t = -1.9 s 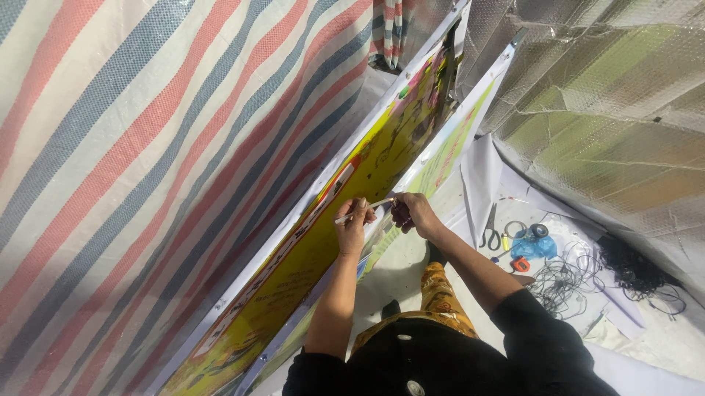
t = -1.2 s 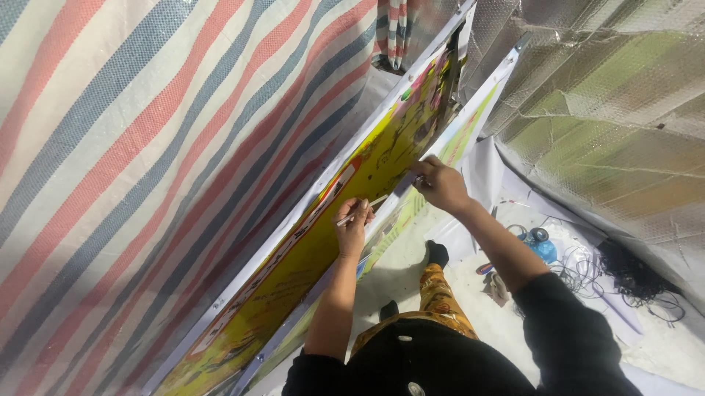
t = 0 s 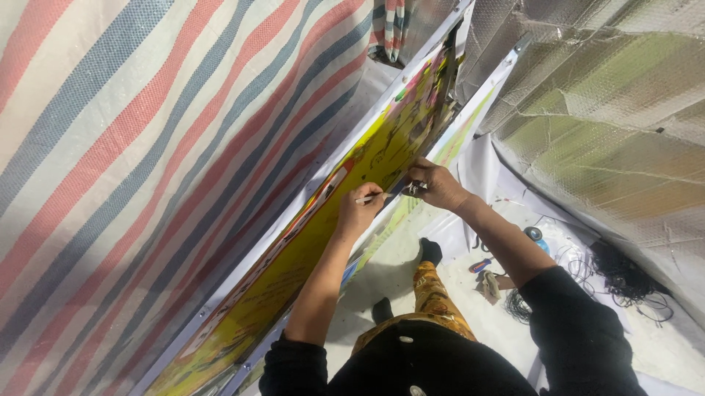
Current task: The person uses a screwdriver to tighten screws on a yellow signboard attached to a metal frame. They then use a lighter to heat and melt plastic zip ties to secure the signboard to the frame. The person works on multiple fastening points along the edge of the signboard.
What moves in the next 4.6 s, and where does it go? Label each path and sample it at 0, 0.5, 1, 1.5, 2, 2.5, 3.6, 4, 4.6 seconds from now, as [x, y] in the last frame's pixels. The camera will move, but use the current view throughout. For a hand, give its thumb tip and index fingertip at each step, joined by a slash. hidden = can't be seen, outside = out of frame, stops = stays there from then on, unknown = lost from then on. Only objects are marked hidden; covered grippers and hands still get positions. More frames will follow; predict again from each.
white glue stick: [373, 197] [373, 196] [361, 196] [345, 203] [379, 198] [380, 201] [377, 201] [375, 203] [299, 280]
dark purple lighter: [416, 188] [406, 188] [406, 185] [405, 179] [404, 180] [404, 171] [453, 167] [440, 164] [440, 144]
light green printed banner with white backing: [397, 216] [394, 214] [394, 215] [391, 216] [395, 217] [400, 213] [410, 202] [410, 202] [403, 212]
left hand: [383, 197]/[382, 197] [378, 199]/[378, 196] [377, 196]/[374, 194] [354, 198]/[353, 197] [392, 199]/[387, 198] [395, 199]/[389, 204] [388, 194]/[380, 201] [390, 196]/[382, 198] [308, 273]/[308, 262]
right hand: [402, 189]/[400, 182] [396, 191]/[397, 174] [391, 193]/[395, 173] [392, 192]/[393, 172] [394, 191]/[398, 173] [398, 180]/[404, 168] [442, 163]/[444, 143] [431, 162]/[433, 143] [428, 149]/[433, 145]

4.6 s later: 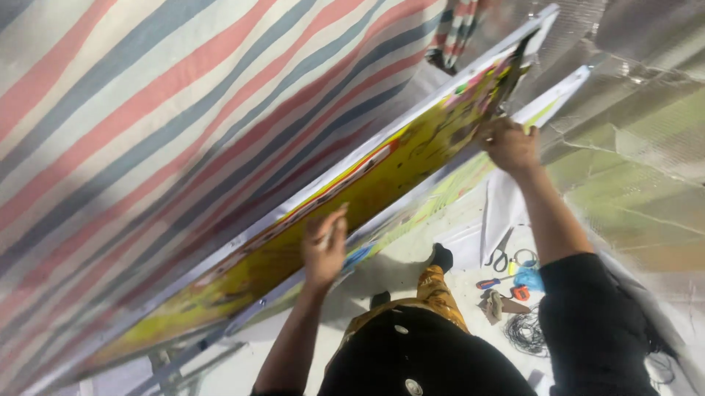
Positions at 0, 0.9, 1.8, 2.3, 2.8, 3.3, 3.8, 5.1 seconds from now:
white glue stick: [333, 225] [209, 317] [171, 351] [183, 350] [185, 351] outside outside hidden
dark purple lighter: [490, 137] [452, 217] [458, 348] [412, 344] [367, 339] [322, 334] [290, 313] [199, 386]
light green printed banner with white backing: [432, 202] [376, 238] [376, 238] [376, 238] [376, 238] [376, 238] [362, 243] [283, 297]
left hand: [343, 221]/[345, 212] [208, 315]/[216, 307] [181, 350]/[178, 339] [187, 352]/[196, 337] [184, 347]/[190, 334] outside/[132, 383] outside outside
right hand: [478, 139]/[482, 138] [432, 209]/[433, 203] [442, 345]/[448, 354] outside outside [317, 335]/[318, 314] [286, 314]/[288, 304] [191, 368]/[199, 367]

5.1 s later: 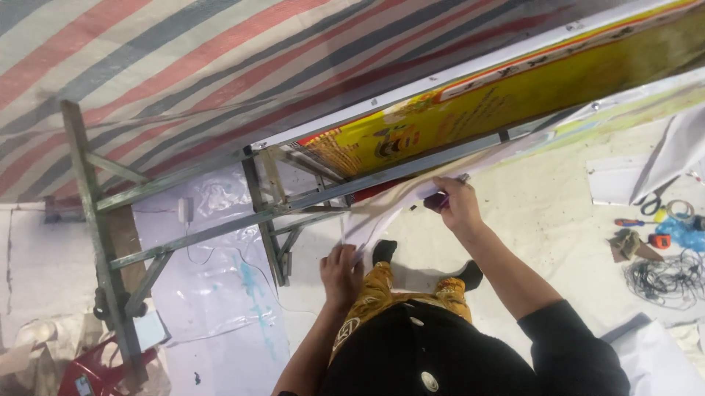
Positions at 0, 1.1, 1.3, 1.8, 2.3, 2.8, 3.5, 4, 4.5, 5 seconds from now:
white glue stick: hidden [294, 208] [292, 201] [289, 188] [371, 173] [408, 145] [413, 140] [421, 137] [423, 137] [431, 142]
dark purple lighter: [437, 200] [454, 175] [454, 169] [449, 153] [445, 150] [434, 152] [464, 150] [466, 158] [466, 162] [473, 158]
light green printed banner with white backing: [551, 136] [536, 143] [535, 142] [540, 138] [549, 141] [566, 141] [583, 125] [577, 122] stops
left hand: [360, 259]/[359, 252] [299, 222]/[302, 227] [297, 219]/[299, 222] [297, 212]/[293, 217] [375, 204]/[377, 190] [409, 174]/[408, 166] [417, 163]/[414, 163] [423, 166]/[422, 161] stops
right hand: [436, 179]/[438, 182] [443, 168]/[445, 157] [446, 164]/[447, 158] [436, 161]/[445, 153] [430, 161]/[444, 152] [431, 161]/[434, 154] [455, 155]/[460, 145] [457, 156]/[461, 151] [457, 158]/[457, 149] [456, 153]/[458, 142]

